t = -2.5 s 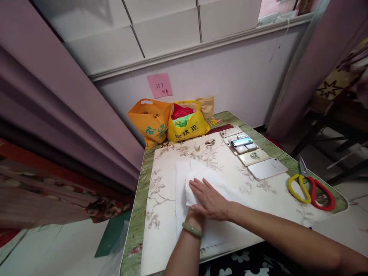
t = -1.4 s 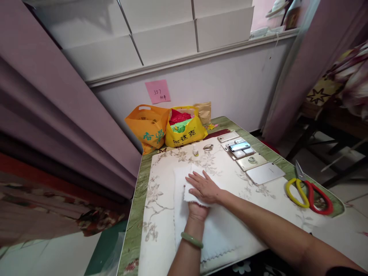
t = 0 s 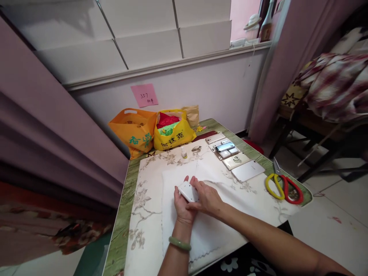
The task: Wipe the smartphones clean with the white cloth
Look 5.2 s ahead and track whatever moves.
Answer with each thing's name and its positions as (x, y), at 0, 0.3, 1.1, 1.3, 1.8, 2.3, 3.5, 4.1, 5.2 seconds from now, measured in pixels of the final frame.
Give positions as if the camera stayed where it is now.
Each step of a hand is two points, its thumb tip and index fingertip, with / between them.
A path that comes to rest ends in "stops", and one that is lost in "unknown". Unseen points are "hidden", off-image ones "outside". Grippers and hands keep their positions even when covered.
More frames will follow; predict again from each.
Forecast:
white cloth: (201, 222) (201, 222) (201, 222) (201, 222) (201, 222) (201, 222) (201, 222) (201, 222) (189, 202)
small white smartphone: (187, 192) (197, 185) (235, 162) stops
left hand: (178, 185)/(188, 177) (179, 184)/(190, 177) (184, 183)/(192, 178) (184, 183)/(193, 178) (189, 182)/(195, 179) (186, 196)/(176, 184) unknown
right hand: (188, 207)/(192, 187) (198, 189)/(199, 186) (234, 168)/(240, 158) (232, 166)/(239, 159) (234, 172)/(238, 165) (224, 177)/(225, 169) (199, 185)/(200, 169) (199, 183)/(200, 167) (218, 161)/(217, 160)

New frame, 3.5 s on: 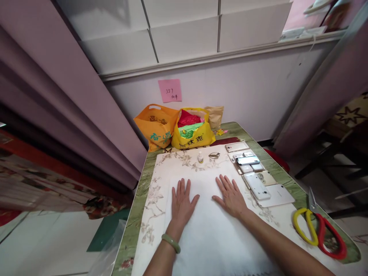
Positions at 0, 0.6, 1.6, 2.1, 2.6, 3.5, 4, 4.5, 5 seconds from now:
white cloth: (212, 226) (212, 226) (213, 229) (212, 230) (214, 234) (213, 239) (215, 239) (211, 234) (212, 227)
right hand: (213, 197)/(216, 179) (214, 194)/(216, 177) (238, 176)/(237, 175) (239, 175)/(238, 174) (248, 192)/(243, 190) (245, 194)/(246, 195) (238, 197)/(235, 185) (237, 178)/(235, 179) (206, 200)/(208, 184)

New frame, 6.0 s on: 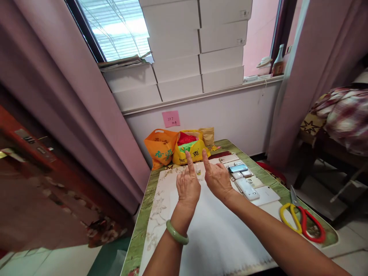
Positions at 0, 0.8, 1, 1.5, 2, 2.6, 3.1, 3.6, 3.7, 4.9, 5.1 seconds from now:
small white smartphone: (247, 189) (247, 189) (247, 189) (247, 189) (246, 182) (207, 207) (206, 207) (163, 199) (166, 197) (161, 196) (161, 196)
blue smartphone: (237, 168) (237, 168) (237, 168) (237, 168) (237, 168) (235, 167) (242, 171) (242, 201) (233, 206) (200, 221) (175, 213)
left hand: (190, 176)/(185, 155) (204, 201)/(197, 186) (204, 212)/(204, 213) (206, 211)/(204, 212) (203, 208)/(200, 208) (206, 202)/(206, 198) (199, 201)/(206, 198) (162, 205)/(164, 195) (162, 205)/(164, 193) (202, 209)/(204, 208) (180, 212)/(180, 208)
right hand: (212, 171)/(205, 151) (212, 196)/(211, 179) (217, 206)/(218, 207) (224, 198)/(222, 197) (245, 186)/(250, 184) (242, 172)/(236, 163) (247, 176)/(249, 174) (245, 201)/(243, 199) (235, 208)/(232, 207) (206, 220)/(199, 231) (210, 224)/(208, 228)

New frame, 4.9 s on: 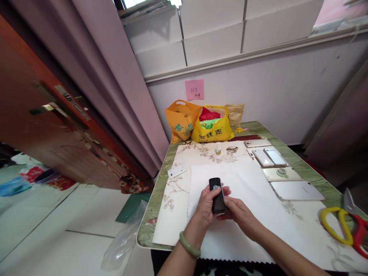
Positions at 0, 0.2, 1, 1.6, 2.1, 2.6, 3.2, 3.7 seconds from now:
blue smartphone: (217, 196) (190, 183) (180, 172) stops
small silver smartphone: (275, 156) (275, 156) (275, 156) (275, 156) (269, 151) (259, 161) (176, 183) (180, 180)
small white smartphone with silver edge: (263, 158) (263, 158) (263, 158) (263, 158) (263, 158) (261, 158) (259, 158) (249, 156)
left hand: (220, 186)/(221, 185) (195, 183)/(194, 179) (178, 176)/(181, 173) (192, 192)/(191, 187) (224, 192)/(222, 188) (244, 174)/(241, 176) (169, 180)/(164, 181) (185, 181)/(179, 178)
right hand: (224, 197)/(214, 205) (228, 201)/(223, 204) (278, 192)/(272, 192) (254, 155)/(270, 148) (257, 156)/(273, 151) (251, 157)/(252, 156) (259, 159)/(270, 162) (248, 159)/(250, 163)

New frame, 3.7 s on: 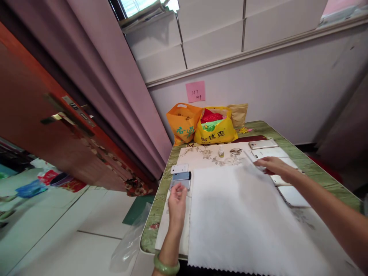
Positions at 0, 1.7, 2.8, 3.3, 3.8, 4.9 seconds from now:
small white smartphone with silver edge: (254, 159) (176, 195) (176, 194) (176, 194) (176, 194) hidden
large silver smartphone: (296, 196) (307, 198) (180, 179) stops
gold smartphone with ring holder: (282, 180) (282, 180) (285, 174) (290, 177) (301, 179) (175, 191)
left hand: (187, 186)/(181, 183) (180, 200)/(172, 194) (173, 179)/(168, 181) unknown
right hand: (252, 163)/(255, 167) (311, 212)/(320, 193) (285, 184)/(289, 174) (291, 185)/(297, 169) (302, 189)/(313, 185) (289, 173)/(289, 161)

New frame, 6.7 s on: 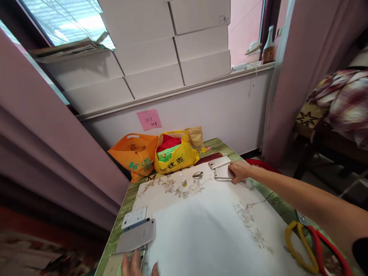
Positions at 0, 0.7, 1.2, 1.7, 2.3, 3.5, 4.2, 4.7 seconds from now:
large silver smartphone: (136, 236) (136, 236) (136, 236) (136, 236) (136, 236) (132, 244) (131, 239) (131, 239)
gold smartphone with ring holder: (119, 265) (119, 265) outside outside outside (129, 269) (126, 265) (126, 265)
bunch of rose-gold smartphones: (224, 172) (215, 164) (229, 166) (160, 266) outside outside stops
right hand: (233, 181)/(232, 172) (224, 170)/(217, 160) (233, 176)/(240, 171) outside/(176, 260) outside (148, 248)/(152, 231) (210, 222)/(216, 203) (217, 221)/(221, 201)

